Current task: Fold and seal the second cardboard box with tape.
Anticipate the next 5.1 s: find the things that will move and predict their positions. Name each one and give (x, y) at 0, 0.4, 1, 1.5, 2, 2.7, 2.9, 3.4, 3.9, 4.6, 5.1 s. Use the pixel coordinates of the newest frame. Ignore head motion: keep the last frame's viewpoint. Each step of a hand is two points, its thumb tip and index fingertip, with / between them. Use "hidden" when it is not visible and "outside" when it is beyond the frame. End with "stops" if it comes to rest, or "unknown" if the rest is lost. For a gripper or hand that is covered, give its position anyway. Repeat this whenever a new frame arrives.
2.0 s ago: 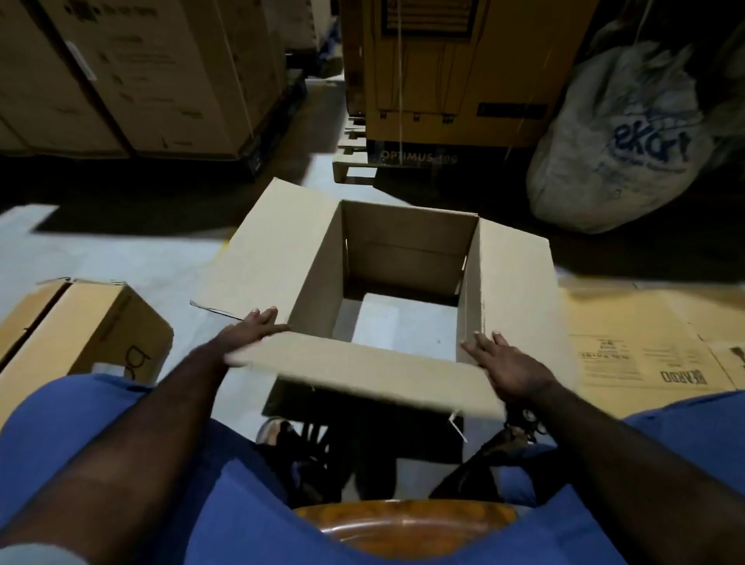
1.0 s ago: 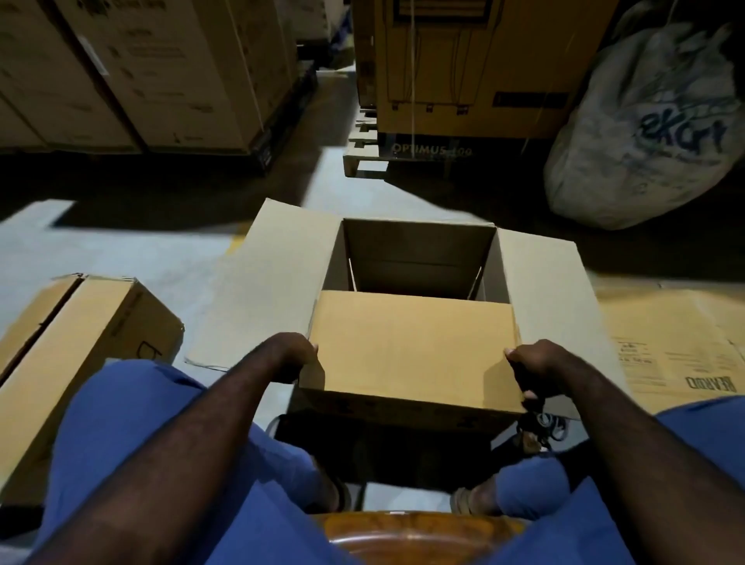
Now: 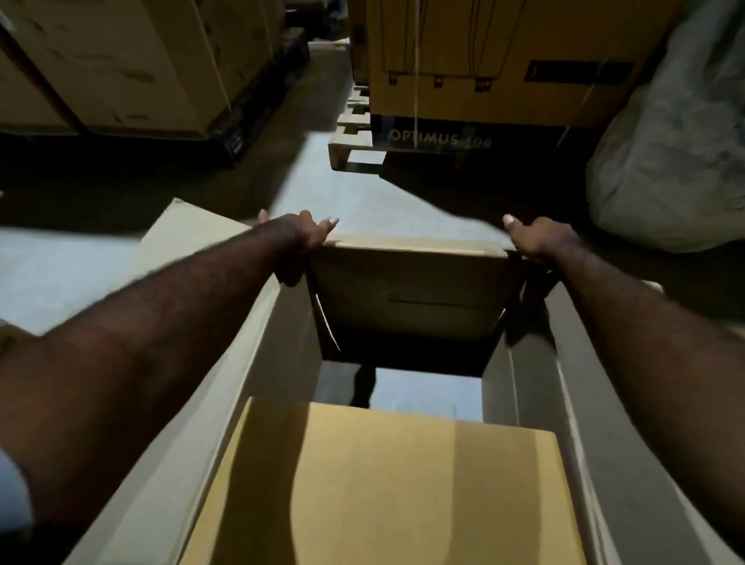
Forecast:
cardboard box with fragile label: (402, 396) (409, 381) (394, 384) (394, 376) (395, 379) (398, 373) (397, 369) (405, 370) (407, 367) (390, 347) (421, 356)
left hand: (331, 224)/(304, 221) (256, 167)/(309, 202) (437, 523)/(424, 445) outside/(432, 559) outside/(455, 540) (51, 528)/outside (34, 540)/outside outside/(387, 559) (309, 437)/(236, 415) (350, 289)/(288, 271) (404, 288)/(371, 257)
right hand: (506, 218)/(532, 236) (597, 193)/(541, 215) (566, 451)/(560, 462) outside outside (490, 500)/(434, 520) (481, 490)/(423, 522) (474, 492)/(445, 516) (508, 429)/(585, 405) unknown

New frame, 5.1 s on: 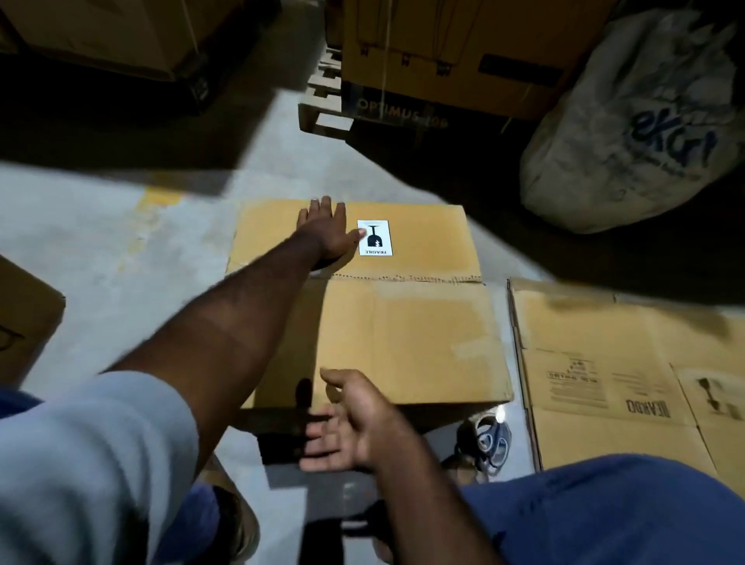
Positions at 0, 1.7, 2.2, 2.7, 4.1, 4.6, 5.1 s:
cardboard box with fragile label: (372, 303) (344, 319) stops
blue-handled scissors: (496, 439) hidden (503, 413) (529, 423) (368, 357) (338, 369) (355, 378)
brown tape roll: (477, 440) (477, 440) (477, 440) (494, 428) (337, 383) (259, 358) (319, 294)
left hand: (363, 231)/(338, 206) (528, 428)/(527, 414) unknown
right hand: (314, 379)/(308, 429) (501, 431)/(504, 436) (496, 417)/(507, 429) (513, 436)/(523, 437) (353, 386)/(364, 378) (331, 391)/(333, 361) (328, 352)/(343, 297)

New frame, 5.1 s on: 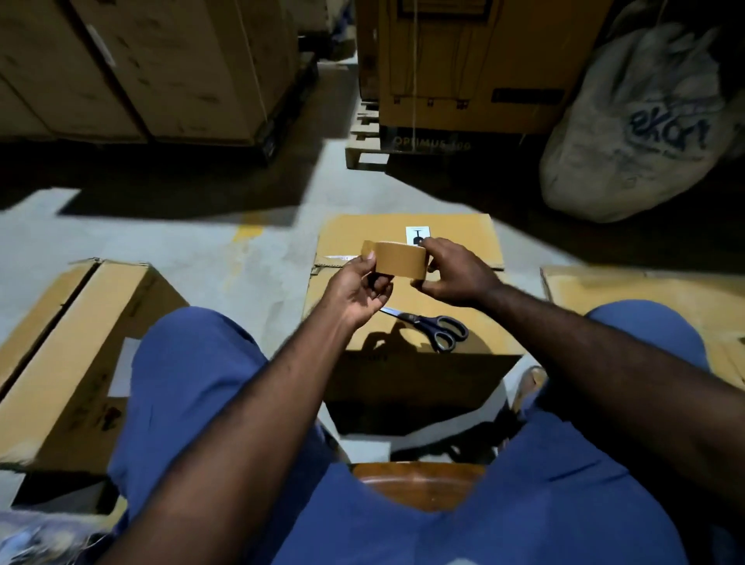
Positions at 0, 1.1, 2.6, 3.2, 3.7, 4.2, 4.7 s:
brown tape roll: (399, 260) (383, 262) (382, 262) (385, 256) (388, 258) (416, 257) (420, 257)
left hand: (377, 259)/(376, 259) (297, 260)/(296, 263) (352, 281)/(336, 259) (370, 285)/(359, 260) (380, 287)/(366, 259) (397, 286)/(384, 259) (412, 290)/(395, 260)
right hand: (413, 286)/(419, 253) (376, 263)/(384, 238) (379, 268)/(377, 238) (391, 266)/(399, 240) (392, 268)/(400, 244) (409, 267)/(425, 229) (422, 263)/(437, 236)

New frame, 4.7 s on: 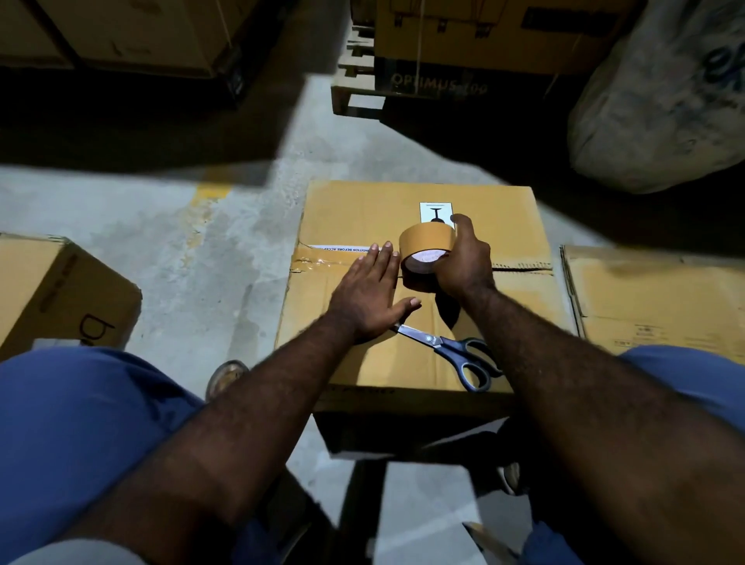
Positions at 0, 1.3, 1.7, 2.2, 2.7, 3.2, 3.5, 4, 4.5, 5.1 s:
brown tape roll: (426, 248) (459, 254) (447, 251) (494, 254) (484, 252) (521, 255) (510, 253) (536, 256) (565, 266) (563, 277)
left hand: (415, 296)/(392, 250) (411, 288)/(384, 246) (446, 294)/(422, 249) (448, 297)/(419, 251) (489, 301)/(460, 250) (488, 303)/(456, 253) (511, 310)/(485, 255) (515, 309)/(483, 256) (532, 311)/(500, 259) (544, 313)/(523, 263)
right hand: (429, 259)/(452, 220) (476, 269)/(484, 226) (466, 274)/(471, 239) (496, 267)/(531, 220) (502, 278)/(510, 246) (546, 270)/(562, 242) (528, 266)/(525, 272) (555, 269)/(562, 265) (563, 290)/(573, 283) (557, 303)/(558, 295)

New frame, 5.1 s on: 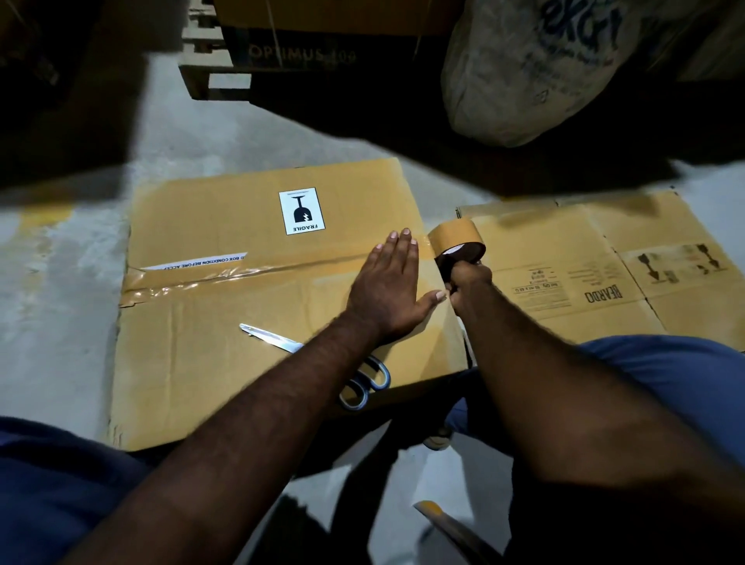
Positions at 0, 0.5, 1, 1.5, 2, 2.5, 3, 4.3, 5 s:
blue-handled scissors: (347, 374) (347, 374) (347, 374) (347, 374) (347, 374) (313, 372) (382, 323) (502, 290) (483, 300)
left hand: (438, 288)/(411, 240) (418, 284)/(391, 240) (265, 280)/(208, 257) (209, 279)/(124, 277) (226, 290)/(182, 290) (307, 389)/(300, 392) (385, 351)/(385, 335) (474, 236)/(465, 243) (464, 229)/(465, 234)
right hand: (454, 272)/(454, 263) (439, 248)/(451, 226) (369, 266)/(403, 240) (367, 265)/(403, 238) (347, 316)/(348, 309) (333, 382)/(339, 364) (388, 356)/(374, 335) (507, 309)/(479, 310) (489, 319)/(471, 324)

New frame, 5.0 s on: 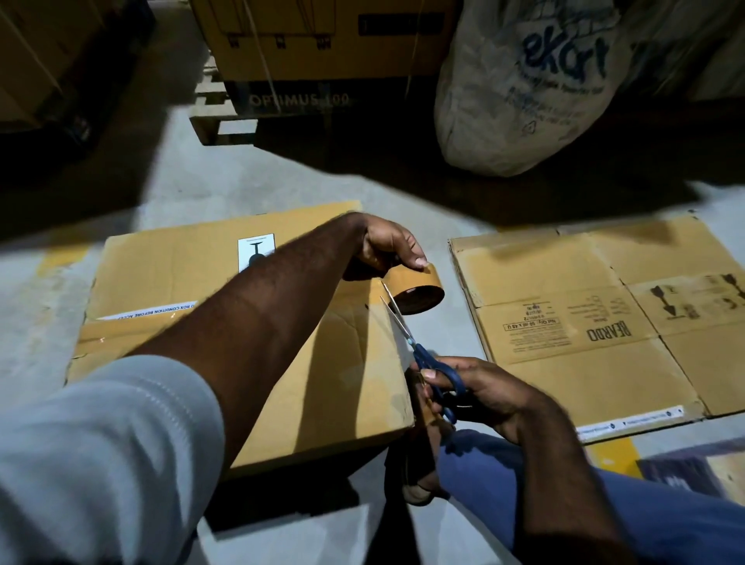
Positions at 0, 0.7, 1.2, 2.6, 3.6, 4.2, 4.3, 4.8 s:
blue-handled scissors: (420, 353) (438, 353) (416, 342) (418, 346) (328, 330) stops
brown tape roll: (413, 288) (431, 283) (431, 283) (440, 275) (319, 233) (318, 251) (314, 264) (317, 361)
left hand: (419, 272)/(420, 278) (428, 275)/(433, 277) (429, 275)/(429, 274) (437, 273)/(437, 273) (319, 232)/(313, 232) (319, 247)/(315, 249) (317, 258)/(309, 260) (293, 321)/(298, 308)
right hand: (420, 376)/(411, 378) (434, 373)/(436, 388) (408, 357)/(408, 368) (408, 360)/(409, 364) (362, 305)/(371, 279) (366, 306)/(392, 278) (360, 296)/(389, 236) (336, 379)/(334, 313)

